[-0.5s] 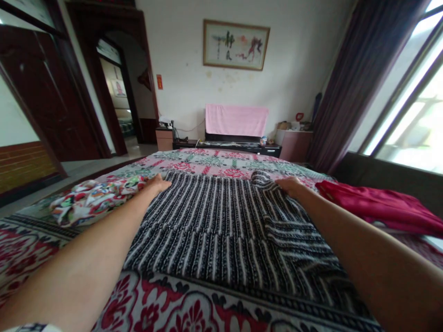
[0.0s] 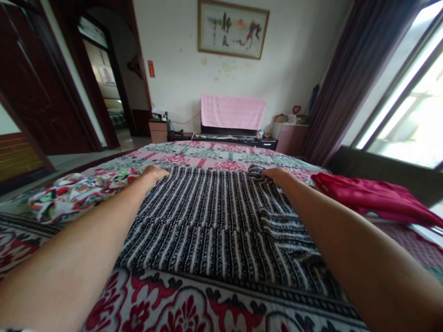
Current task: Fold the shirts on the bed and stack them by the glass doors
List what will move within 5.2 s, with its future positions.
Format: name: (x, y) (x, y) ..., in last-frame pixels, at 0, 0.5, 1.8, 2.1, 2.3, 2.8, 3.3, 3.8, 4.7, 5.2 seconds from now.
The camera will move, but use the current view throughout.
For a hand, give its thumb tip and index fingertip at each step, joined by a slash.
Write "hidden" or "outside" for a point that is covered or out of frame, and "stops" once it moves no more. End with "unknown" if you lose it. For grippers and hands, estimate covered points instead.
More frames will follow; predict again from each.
black and white striped sweater: (215, 214) (217, 215) (210, 225) (210, 226) (210, 226) (210, 226) (208, 227) (217, 230) stops
left hand: (169, 174)/(164, 175) (153, 176)/(154, 163) unknown

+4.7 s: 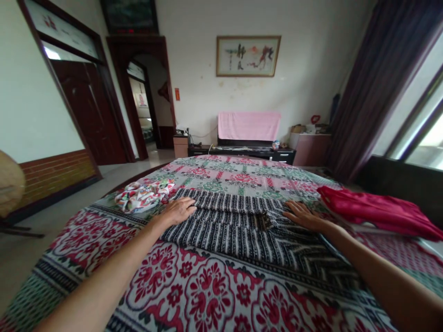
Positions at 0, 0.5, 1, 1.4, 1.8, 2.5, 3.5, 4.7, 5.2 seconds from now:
left hand: (195, 207)/(196, 204) (174, 201)/(169, 204) (173, 203)/(168, 206) (174, 203)/(168, 205) (174, 204)/(168, 207) (166, 218)/(156, 220) (176, 196)/(175, 197) (190, 199)/(189, 197) (188, 201)/(187, 197)
right hand: (288, 217)/(281, 207) (286, 213)/(283, 204) (274, 208)/(271, 199) (211, 199)/(204, 195) (195, 201)/(191, 201) (195, 201)/(191, 200) (227, 196)/(223, 195) unknown

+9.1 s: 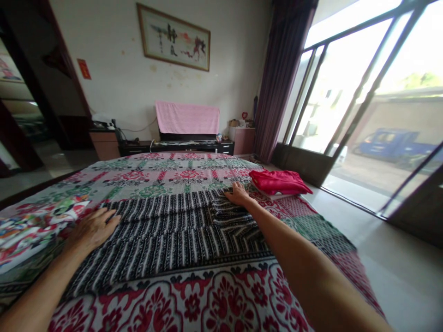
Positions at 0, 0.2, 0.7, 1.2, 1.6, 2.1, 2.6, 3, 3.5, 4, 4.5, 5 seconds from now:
right hand: (225, 193)/(231, 184) (231, 193)/(233, 190) (227, 202)/(224, 198) (222, 220)/(217, 211) (223, 221)/(217, 212) (223, 220)/(218, 211) (254, 210)/(253, 217) (247, 211)/(248, 216) (247, 213)/(245, 209) (253, 211)/(246, 205) (239, 210)/(231, 206) (234, 203)/(228, 202)

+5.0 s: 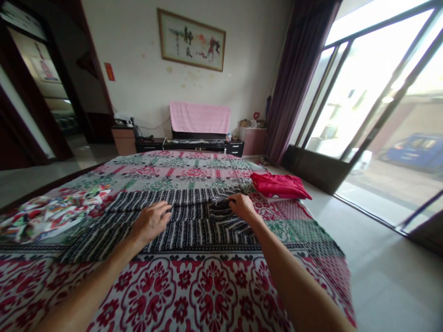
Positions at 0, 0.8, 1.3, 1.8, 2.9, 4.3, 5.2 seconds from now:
left hand: (170, 213)/(173, 208) (218, 213)/(224, 212) (217, 208)/(218, 212) (211, 210)/(218, 204) (216, 209)/(210, 200) (106, 222)/(95, 228) (102, 222)/(93, 230)
right hand: (231, 202)/(226, 200) (231, 190)/(227, 187) (232, 194)/(226, 192) (244, 197)/(241, 200) (225, 197)/(231, 190) (227, 200)/(232, 193) (132, 207)/(124, 210)

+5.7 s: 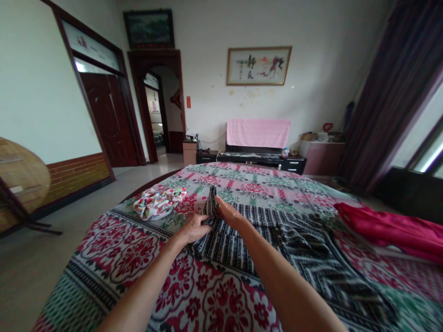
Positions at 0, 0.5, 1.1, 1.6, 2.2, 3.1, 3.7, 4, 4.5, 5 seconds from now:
black and white striped sweater: (267, 242) (272, 240) (281, 242) (282, 245) (279, 246) (279, 246) (279, 246) (279, 246) (274, 244) (269, 242)
left hand: (209, 227)/(215, 224) (213, 237)/(218, 232) (234, 233)/(237, 226) (221, 234)/(223, 224) (213, 232)/(219, 223) (228, 249)/(225, 226) (227, 248)/(224, 227) (222, 226)/(214, 217) (222, 216)/(217, 220) (221, 210)/(216, 215)
right hand: (215, 196)/(206, 206) (219, 208)/(218, 209) (246, 215)/(245, 214) (248, 219)/(249, 206) (247, 221)/(244, 214) (235, 227)/(239, 215) (315, 233)/(321, 229) (316, 239)/(325, 235) (316, 240)/(322, 246) (319, 239)/(316, 236)

